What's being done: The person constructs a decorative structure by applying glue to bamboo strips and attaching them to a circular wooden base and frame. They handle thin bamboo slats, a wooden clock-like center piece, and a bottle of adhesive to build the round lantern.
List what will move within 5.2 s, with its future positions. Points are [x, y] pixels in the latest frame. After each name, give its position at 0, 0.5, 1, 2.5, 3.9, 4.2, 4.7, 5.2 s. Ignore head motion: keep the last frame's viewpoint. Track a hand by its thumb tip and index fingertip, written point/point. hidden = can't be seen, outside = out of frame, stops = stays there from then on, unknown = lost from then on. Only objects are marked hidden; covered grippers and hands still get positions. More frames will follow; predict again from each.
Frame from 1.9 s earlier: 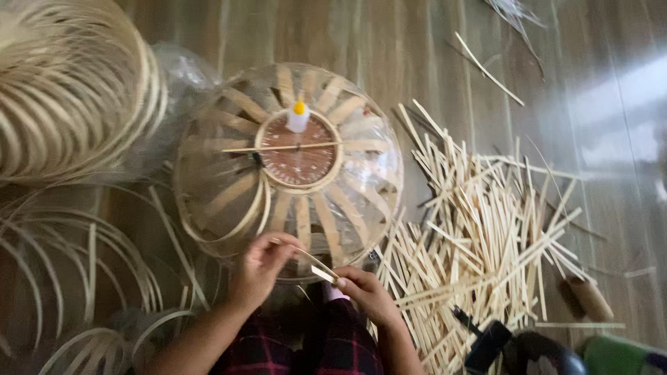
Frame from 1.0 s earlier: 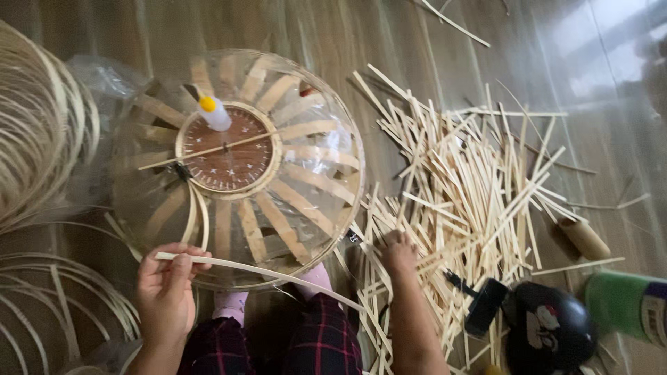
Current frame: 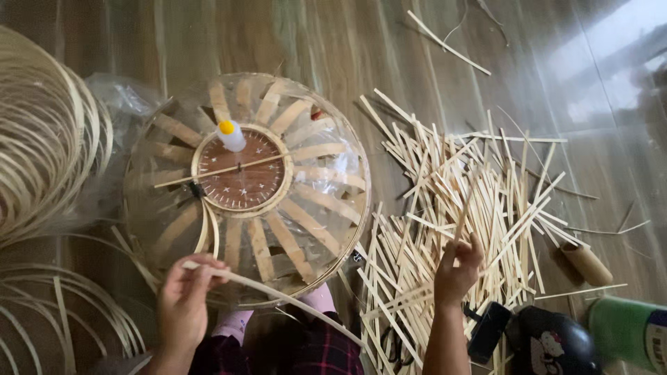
long thin bamboo strip: [281, 297] [296, 295] hidden [300, 285] [310, 273] [310, 271] [311, 274] [311, 278]
medium thin bamboo strip: [271, 292] [286, 290] hidden hidden hidden hidden hidden hidden
short flat bamboo strip: [464, 214] [374, 236] [330, 264] [331, 244] [307, 231] stops
left hand: [205, 269]/[211, 261] [225, 262]/[231, 254] [260, 236]/[268, 237] [288, 257]/[253, 232] [294, 258]/[266, 221] [296, 255]/[264, 219] [291, 256]/[264, 220] [290, 253]/[264, 220]
right hand: [450, 244]/[459, 238] [388, 263]/[383, 258] [346, 292]/[342, 284] [351, 270]/[349, 258] [323, 240]/[322, 225] [325, 238]/[324, 224] [307, 261]/[300, 242] [313, 247]/[312, 234]

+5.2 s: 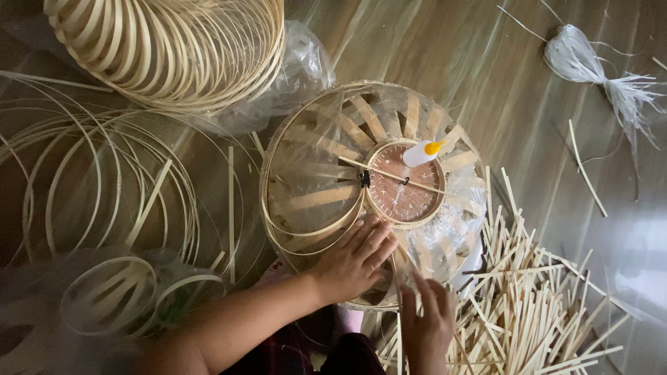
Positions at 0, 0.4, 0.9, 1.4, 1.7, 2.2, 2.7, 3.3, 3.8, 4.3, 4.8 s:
white glue bottle with yellow cap: [421, 154] [421, 154] [421, 154] [421, 154] [421, 154] [421, 154] [464, 187] [402, 255] [401, 251] stops
right hand: [407, 284]/[414, 273] [415, 277]/[415, 267] [417, 277]/[417, 265] [414, 277]/[416, 265] [420, 277]/[421, 267] [423, 227]/[441, 213] [443, 186]/[457, 180] [388, 260]/[414, 245] [390, 255]/[415, 242] [387, 250]/[411, 237] [394, 252]/[416, 238]

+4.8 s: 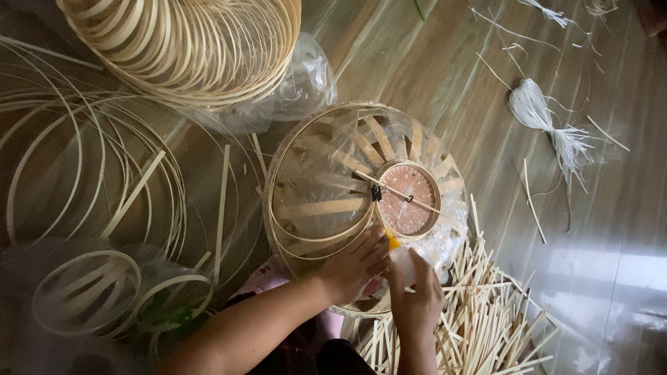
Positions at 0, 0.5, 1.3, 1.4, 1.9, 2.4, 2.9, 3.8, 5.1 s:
white glue bottle with yellow cap: [401, 260] [434, 208] [444, 185] stops
long thin bamboo strip: hidden [391, 319] [399, 342] [402, 339] [401, 348] [406, 349] [403, 349] [403, 337] [406, 316]
short flat bamboo strip: hidden [405, 280] [422, 311] [423, 309] [425, 315] [427, 320] hidden hidden hidden
black binder clip: hidden hidden hidden [429, 325] [397, 331] [548, 374] [451, 288] [433, 286] [400, 229]
left hand: [381, 282]/[391, 255] [381, 290]/[392, 252] [381, 289]/[396, 255] [382, 289]/[397, 254] [384, 294]/[401, 261] [383, 290]/[398, 258] [387, 292]/[402, 259] [388, 295]/[403, 260] [393, 290]/[402, 262]
right hand: [392, 265]/[414, 254] [417, 210]/[431, 206] [495, 298]/[500, 290] [491, 335]/[485, 332] [372, 330]/[378, 322] [499, 368]/[501, 359] [409, 270]/[417, 265] [409, 269]/[415, 266] [394, 223]/[399, 222]

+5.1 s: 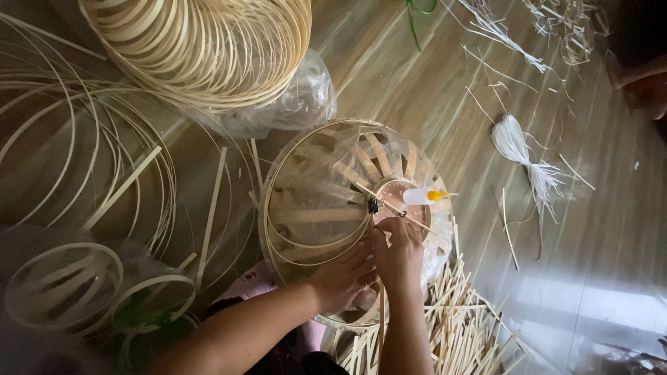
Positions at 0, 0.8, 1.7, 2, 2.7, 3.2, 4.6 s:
long thin bamboo strip: [381, 323] [369, 335] [385, 328] [360, 306] [357, 303] [350, 301] [395, 271]
medium thin bamboo strip: hidden hidden [403, 281] [403, 281] [403, 281] [403, 281] [444, 310]
left hand: [371, 296]/[382, 270] [368, 303]/[382, 284] [279, 281]/[284, 273] [272, 260]/[264, 240] [285, 261]/[276, 234] [281, 258]/[269, 237] [371, 301]/[400, 278]
right hand: [378, 228]/[382, 228] [411, 309]/[423, 295] [333, 355]/[337, 342] [307, 304]/[310, 298] [307, 293]/[302, 281] [298, 289]/[300, 271] [433, 337]/[429, 325]

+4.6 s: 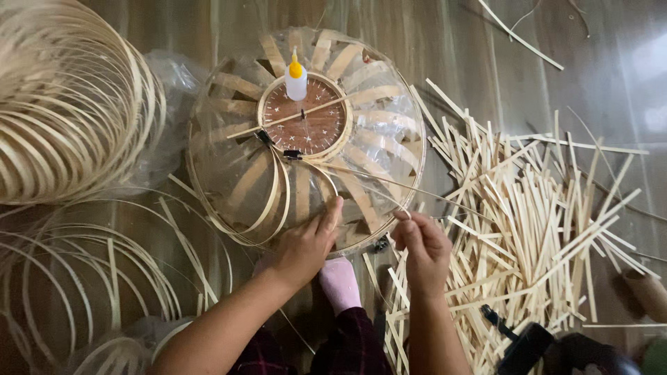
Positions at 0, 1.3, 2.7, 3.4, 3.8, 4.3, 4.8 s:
long thin bamboo strip: [331, 193] [320, 244] [324, 242] [325, 240] [327, 237] stops
medium thin bamboo strip: [384, 194] [390, 182] [353, 204] [351, 204] [343, 199] stops
left hand: [337, 233]/[333, 197] [291, 270]/[295, 257] [274, 277]/[286, 253] [270, 271]/[279, 250] [272, 272]/[280, 250] [267, 269]/[283, 247] [267, 267]/[284, 247]
right hand: [406, 223]/[397, 214] [455, 237]/[473, 222] [316, 258]/[306, 248] [308, 256]/[299, 252] [301, 255]/[293, 250] stops

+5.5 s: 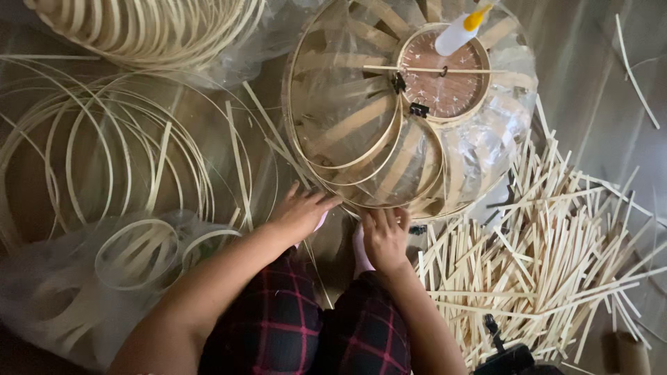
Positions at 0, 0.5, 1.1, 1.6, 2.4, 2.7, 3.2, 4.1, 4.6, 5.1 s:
round plastic-covered bamboo lantern frame: [414, 98] [414, 98] [414, 98] [414, 98] [406, 96] [390, 116] [375, 112] [373, 109] [379, 118] [391, 118]
long thin bamboo strip: [396, 204] [385, 204] [364, 203] [364, 202] [371, 201] [310, 187] [310, 181] [306, 177] [312, 178] [329, 171]
medium thin bamboo strip: [444, 177] [436, 183] [407, 189] [407, 187] [409, 191] [337, 186] [330, 183] [327, 176] [339, 174] [358, 167]
flat pale bamboo slat: hidden hidden hidden hidden hidden hidden [467, 293] [448, 289] [486, 161] [496, 176]
left hand: [325, 212]/[342, 197] [315, 219]/[339, 200] [315, 223]/[342, 203] [313, 218]/[332, 188] [337, 225]/[351, 189] [312, 183]/[296, 142] [315, 167]/[293, 128] [308, 165]/[283, 127] [322, 189]/[288, 143] [335, 173]/[301, 125]
right hand: [369, 217]/[364, 205] [369, 228]/[365, 207] [400, 246]/[402, 240] [429, 238]/[435, 226] [445, 185]/[475, 174] [396, 255]/[411, 229] [477, 283]/[489, 285] [488, 283]/[484, 287] [491, 188]/[493, 183] [482, 207]/[479, 207]

